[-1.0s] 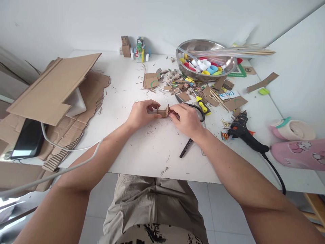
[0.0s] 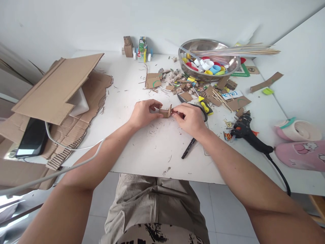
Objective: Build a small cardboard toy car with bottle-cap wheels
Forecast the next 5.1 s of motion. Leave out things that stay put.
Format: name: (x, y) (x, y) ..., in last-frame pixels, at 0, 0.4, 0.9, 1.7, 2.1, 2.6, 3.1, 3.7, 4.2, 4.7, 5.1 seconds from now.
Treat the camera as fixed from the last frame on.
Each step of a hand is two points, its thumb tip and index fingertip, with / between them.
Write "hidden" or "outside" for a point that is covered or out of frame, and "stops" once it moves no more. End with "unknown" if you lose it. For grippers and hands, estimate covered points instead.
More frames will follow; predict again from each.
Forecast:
small folded cardboard car body: (166, 113) (165, 113) (165, 112) (165, 113) (164, 112) (165, 112) (164, 112) (165, 112) (165, 112) (169, 106) (169, 108)
left hand: (162, 117)/(161, 109) (162, 117)/(161, 109) (161, 117)/(161, 108) (161, 117)/(162, 108) (161, 116)/(161, 108) (162, 117)/(162, 107) (162, 117)/(162, 108) (162, 117)/(162, 108) (163, 116)/(162, 104) (174, 110)/(167, 107) (175, 112)/(166, 108)
right hand: (170, 113)/(167, 116) (170, 113)/(166, 115) (170, 112)/(166, 116) (170, 112)/(166, 116) (169, 112)/(166, 116) (170, 112)/(166, 116) (169, 112)/(167, 117) (170, 111)/(167, 115) (170, 111)/(169, 115) (165, 109)/(170, 114) (164, 110)/(169, 115)

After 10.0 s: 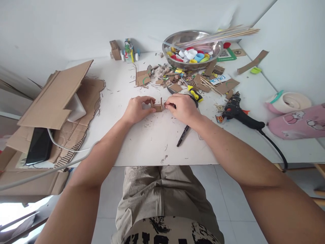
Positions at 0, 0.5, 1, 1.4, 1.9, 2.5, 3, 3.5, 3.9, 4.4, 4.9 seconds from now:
small folded cardboard car body: (157, 106) (158, 106) (157, 107) (159, 105) (159, 104) (157, 106) (155, 105) (155, 106) (155, 106) (155, 105) (164, 90)
left hand: (154, 110)/(155, 103) (154, 111)/(156, 104) (155, 111)/(156, 104) (158, 109)/(157, 99) (156, 109)/(157, 99) (153, 110)/(155, 99) (153, 109)/(153, 101) (153, 110)/(153, 102) (153, 109)/(153, 102) (155, 110)/(154, 96) (161, 106)/(157, 91)
right hand: (165, 105)/(161, 109) (164, 105)/(162, 109) (163, 106)/(161, 109) (163, 104)/(160, 107) (163, 103)/(160, 107) (163, 106)/(158, 102) (155, 106)/(152, 100) (155, 106)/(153, 101) (155, 106)/(153, 101) (156, 105)/(154, 100) (165, 91)/(164, 89)

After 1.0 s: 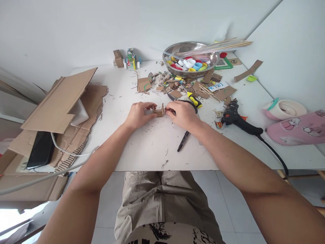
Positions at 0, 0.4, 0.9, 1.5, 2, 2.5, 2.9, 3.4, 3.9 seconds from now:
small folded cardboard car body: (158, 112) (159, 110) (159, 110) (158, 111) (156, 111) (156, 111) (156, 111) (156, 110) (165, 96)
left hand: (155, 116)/(156, 109) (158, 114)/(158, 104) (157, 114)/(158, 105) (154, 115)/(156, 105) (154, 114)/(154, 107) (154, 115)/(153, 107) (154, 114)/(154, 107) (156, 115)/(155, 102) (162, 111)/(157, 97)
right hand: (164, 111)/(162, 114) (164, 110)/(161, 112) (163, 109)/(160, 113) (163, 111)/(159, 107) (156, 111)/(153, 105) (156, 111)/(153, 106) (156, 111)/(154, 106) (156, 110)/(154, 106) (165, 97)/(164, 95)

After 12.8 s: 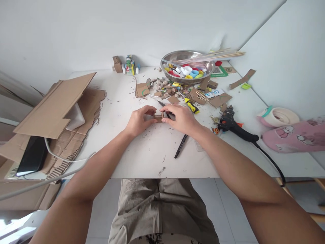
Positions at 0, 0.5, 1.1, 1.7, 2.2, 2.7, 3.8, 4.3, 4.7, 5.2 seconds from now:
small folded cardboard car body: (158, 118) (159, 118) (158, 118) (158, 117) (153, 106) (156, 109) (154, 106) (151, 101) (149, 101) (145, 97)
black hot glue gun: (232, 124) (232, 124) (232, 124) (232, 124) (232, 124) (232, 124) (232, 124) (231, 123) (267, 100) (188, 96)
left hand: (156, 121)/(155, 112) (152, 118)/(154, 112) (152, 118)/(152, 112) (157, 122)/(156, 111) (152, 112)/(154, 104) (153, 113)/(153, 102) (157, 113)/(156, 102) (152, 108)/(152, 98) (150, 107)/(151, 98) (146, 102)/(144, 96)
right hand: (160, 119)/(156, 113) (160, 119)/(156, 113) (160, 119)/(156, 113) (158, 118)/(155, 110) (186, 89)/(184, 82) (156, 118)/(153, 102) (170, 102)/(166, 91) (233, 128)/(237, 131) (234, 106)/(231, 108) (176, 102)/(175, 110)

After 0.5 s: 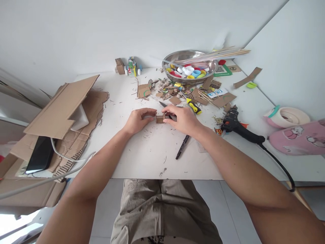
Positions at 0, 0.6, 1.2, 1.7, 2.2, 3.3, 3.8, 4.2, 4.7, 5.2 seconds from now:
small folded cardboard car body: (160, 119) (159, 119) (160, 118) (154, 107) (157, 110) (155, 107) (152, 102) (150, 102) (146, 98) (144, 98)
black hot glue gun: (236, 124) (236, 124) (236, 124) (236, 124) (236, 124) (236, 124) (235, 123) (270, 100) (188, 97) (193, 99)
left hand: (153, 119)/(156, 113) (154, 119)/(154, 113) (158, 123)/(157, 112) (152, 113)/(156, 105) (154, 113)/(154, 103) (158, 114)/(157, 103) (153, 109)/(154, 99) (151, 108)/(152, 99) (147, 103)/(145, 98) (144, 100)/(143, 96)
right hand: (161, 120)/(157, 114) (161, 120)/(157, 114) (160, 119)/(156, 111) (187, 90)/(185, 83) (157, 119)/(154, 103) (171, 103)/(167, 92) (237, 128)/(241, 132) (236, 107)/(234, 108) (176, 103)/(176, 111) (178, 103)/(187, 112)

